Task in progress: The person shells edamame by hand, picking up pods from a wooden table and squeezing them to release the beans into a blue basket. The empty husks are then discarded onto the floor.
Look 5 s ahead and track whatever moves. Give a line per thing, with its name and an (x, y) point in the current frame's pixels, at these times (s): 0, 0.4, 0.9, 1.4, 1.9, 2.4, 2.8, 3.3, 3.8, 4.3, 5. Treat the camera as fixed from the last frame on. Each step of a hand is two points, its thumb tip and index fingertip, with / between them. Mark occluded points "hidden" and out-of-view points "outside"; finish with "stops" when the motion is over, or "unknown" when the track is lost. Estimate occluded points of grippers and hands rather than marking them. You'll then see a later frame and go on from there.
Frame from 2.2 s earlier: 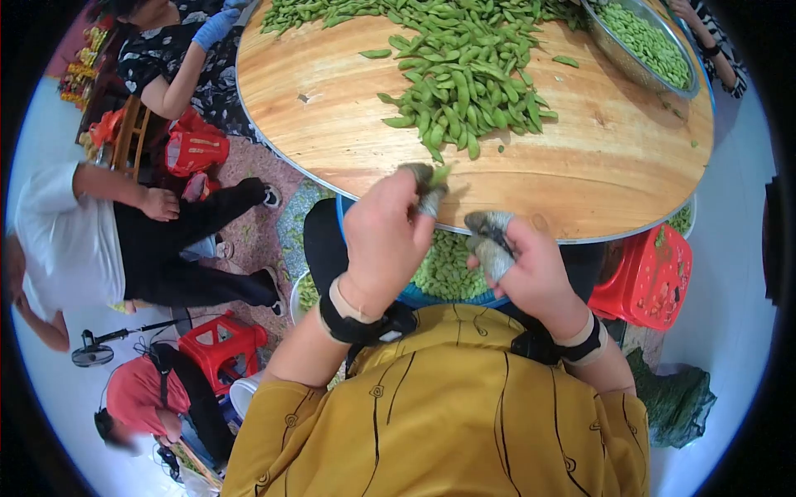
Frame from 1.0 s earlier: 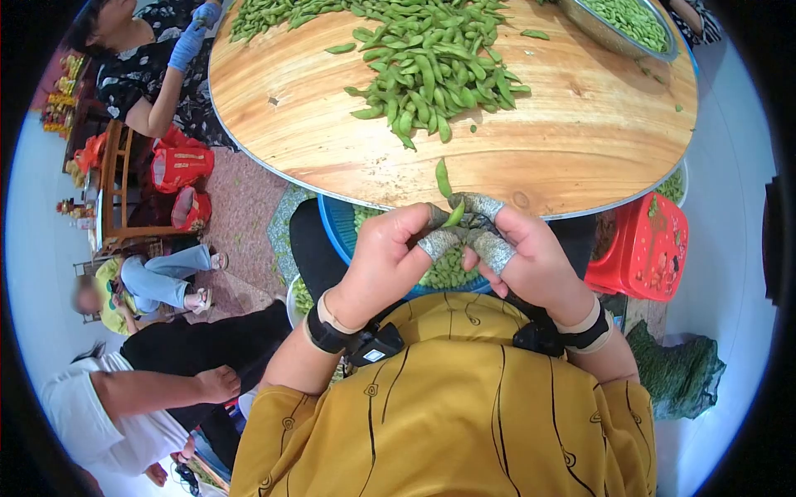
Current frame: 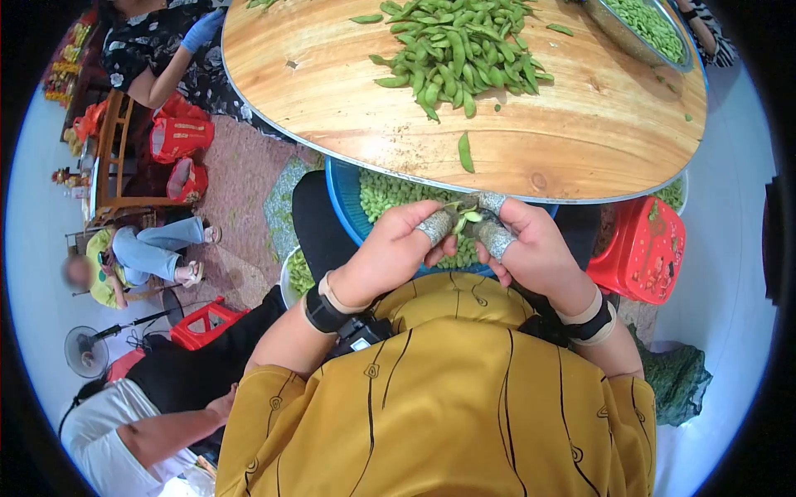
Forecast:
green edamame pod: (466, 220) (458, 227) (457, 236) (441, 244) hidden hidden hidden hidden hidden hidden hidden
green edamame pod: (465, 152) (465, 152) (465, 152) (465, 152) (462, 144) (452, 216) (443, 180) (459, 192) (459, 215) (463, 226) (458, 241)
left hand: (446, 230)/(455, 238) (436, 248)/(451, 248) (446, 254)/(447, 267) (427, 252)/(427, 253) (325, 248)/(316, 240) (438, 208)/(454, 221) (432, 202)/(437, 192) (450, 214)/(459, 196) (463, 230)/(462, 209) (446, 232)/(456, 243) (443, 256)/(454, 258)
right hand: (492, 238)/(465, 222) (481, 241)/(480, 222) (477, 255)/(473, 248) (478, 251)/(480, 239) (477, 171)/(483, 154) (478, 219)/(475, 202) (496, 209)/(471, 190) (486, 220)/(465, 188) (487, 228)/(463, 216) (492, 249)/(469, 233) (479, 248)/(480, 237)

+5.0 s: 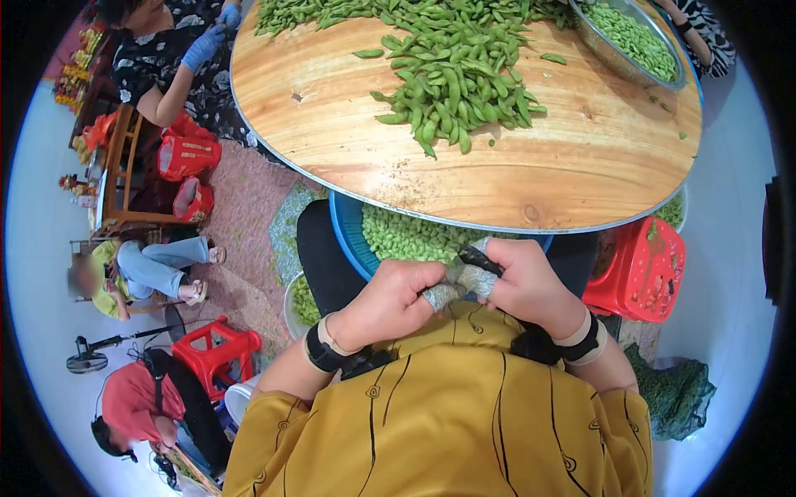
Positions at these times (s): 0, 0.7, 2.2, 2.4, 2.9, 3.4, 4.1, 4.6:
green edamame pod: hidden hidden (487, 203) (488, 214) (471, 238) (460, 262) (347, 262) (436, 262)
left hand: (438, 286)/(448, 287) (437, 298)/(441, 293) (456, 226)/(478, 213) (454, 239)/(475, 218) (447, 237)/(472, 242) (436, 255)/(460, 268) (331, 264)/(350, 269) (419, 258)/(431, 273)
right hand: (472, 279)/(473, 268) (469, 288)/(472, 272) (505, 234)/(492, 190) (511, 237)/(490, 207) (485, 253)/(467, 229) (469, 268)/(464, 251) (452, 270)/(456, 257) (440, 274)/(446, 257)

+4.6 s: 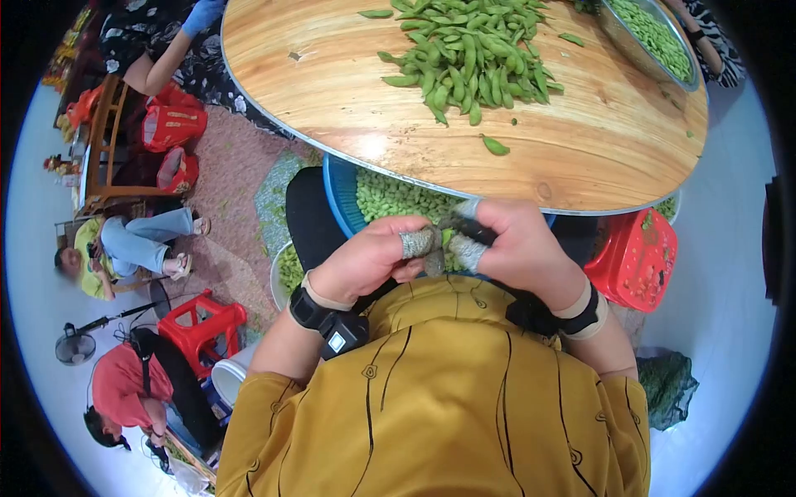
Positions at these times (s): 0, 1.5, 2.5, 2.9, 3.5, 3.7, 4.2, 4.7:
short green edamame pod: (495, 145) (513, 184) (485, 214) (479, 218) (458, 238) (361, 224) hidden hidden
green edamame pod: (475, 114) (475, 114) (475, 114) (475, 114) (475, 114) (475, 114) (499, 134) (494, 188)
left hand: (428, 232)/(438, 249) (500, 204)/(510, 179) (464, 209)/(481, 204) (457, 216)/(471, 218) (445, 236)/(445, 248) (355, 237)/(348, 241) (385, 193)/(386, 178) (464, 196)/(477, 199)
right hand: (449, 251)/(455, 232) (552, 247)/(543, 203) (499, 231)/(485, 193) (493, 235)/(489, 206) (482, 250)/(485, 235) (490, 197)/(496, 180) (517, 156)/(529, 131) (510, 203)/(519, 165)

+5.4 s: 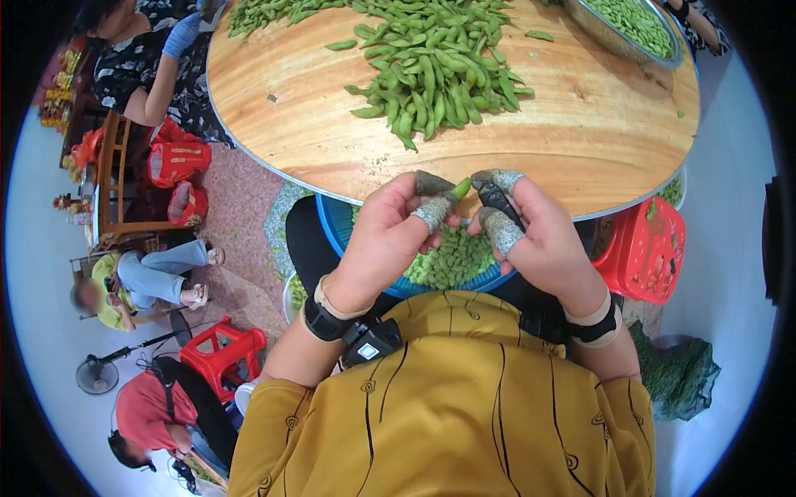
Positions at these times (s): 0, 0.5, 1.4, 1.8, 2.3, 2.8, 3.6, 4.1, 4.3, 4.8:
green edamame pod: (460, 190) (463, 176) (454, 251) (446, 256) (432, 256) (427, 251) hidden hidden hidden hidden
left hand: (440, 203)/(451, 191) (449, 206)/(461, 193) (434, 269)/(434, 259) (429, 267)/(437, 274) (421, 257)/(427, 265) (421, 257)/(424, 266) (432, 254)/(421, 267) (472, 276)/(466, 268) (469, 268)/(474, 274) (461, 284)/(461, 286)
right hand: (497, 228)/(479, 194) (502, 218)/(467, 182) (478, 281)/(456, 272) (466, 273)/(458, 259) (518, 213)/(510, 188) (495, 207)/(486, 188) (604, 258)/(614, 254) (483, 256)/(469, 242) (486, 259)/(474, 244) (475, 277)/(472, 258)

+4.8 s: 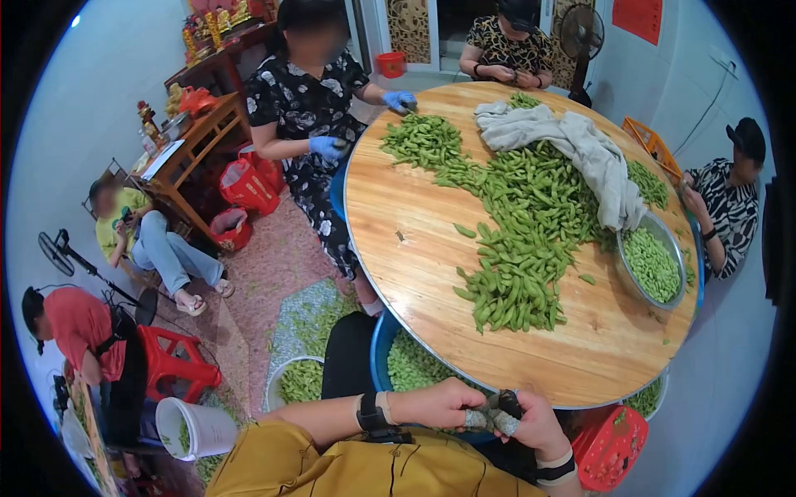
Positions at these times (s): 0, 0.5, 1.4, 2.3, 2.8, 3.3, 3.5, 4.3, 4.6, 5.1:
green edamame pod: hidden hidden hidden hidden (521, 387) (506, 365) (509, 367) (485, 387) (479, 394) (460, 410)
left hand: (483, 421)/(478, 423) (372, 361)/(364, 361) (508, 373)/(512, 372) (335, 334)/(334, 313) (495, 388)/(512, 368) (496, 373)/(503, 376) (496, 377)/(504, 378) (473, 378)/(481, 382) (469, 390)/(474, 395) (449, 400)/(458, 409)
right hand: (490, 421)/(490, 410) (481, 416)/(481, 403) (538, 366)/(546, 359) (539, 350)/(551, 338) (530, 393)/(537, 369) (519, 393)/(521, 370) (514, 396)/(516, 367) (491, 403)/(492, 382) (478, 407)/(483, 392) (463, 417)/(465, 400)

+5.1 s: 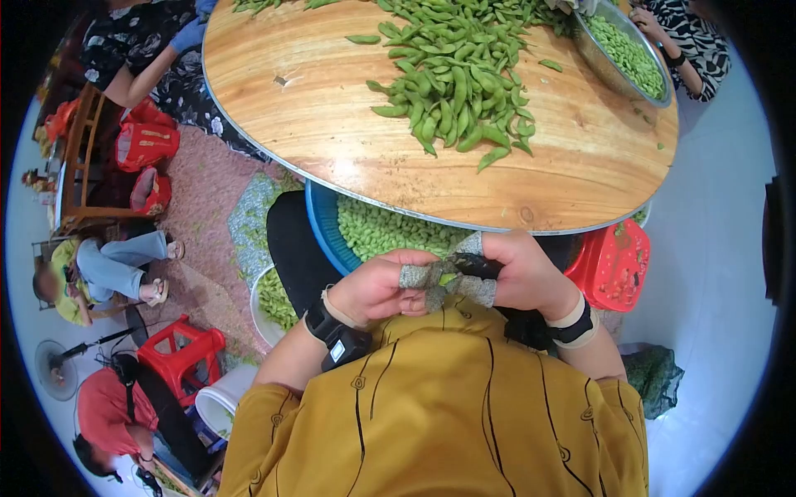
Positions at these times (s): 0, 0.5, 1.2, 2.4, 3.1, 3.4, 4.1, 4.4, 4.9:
green edamame pod: (448, 278) (311, 246) hidden hidden hidden hidden hidden hidden hidden
green edamame pod: (470, 139) (470, 139) (443, 202) (446, 224) (439, 259) (428, 259) (278, 239) hidden hidden
plump green edamame pod: (495, 134) (495, 134) (495, 134) (495, 134) (495, 134) (495, 134) (495, 134) (492, 140) (476, 191)
left hand: (427, 268)/(445, 274) (304, 258)/(293, 258) (444, 215)/(457, 224) (439, 240)/(440, 227) (417, 273)/(435, 273) (401, 261)/(409, 260) (284, 262)/(273, 257) (362, 231)/(354, 217) (460, 225)/(476, 214)
right hand: (456, 289)/(450, 263) (485, 178)/(497, 160) (465, 258)/(454, 244) (483, 258)/(457, 230) (463, 273)/(473, 251) (464, 271)/(469, 254) (499, 182)/(501, 159) (501, 154)/(507, 123) (508, 220)/(494, 193)

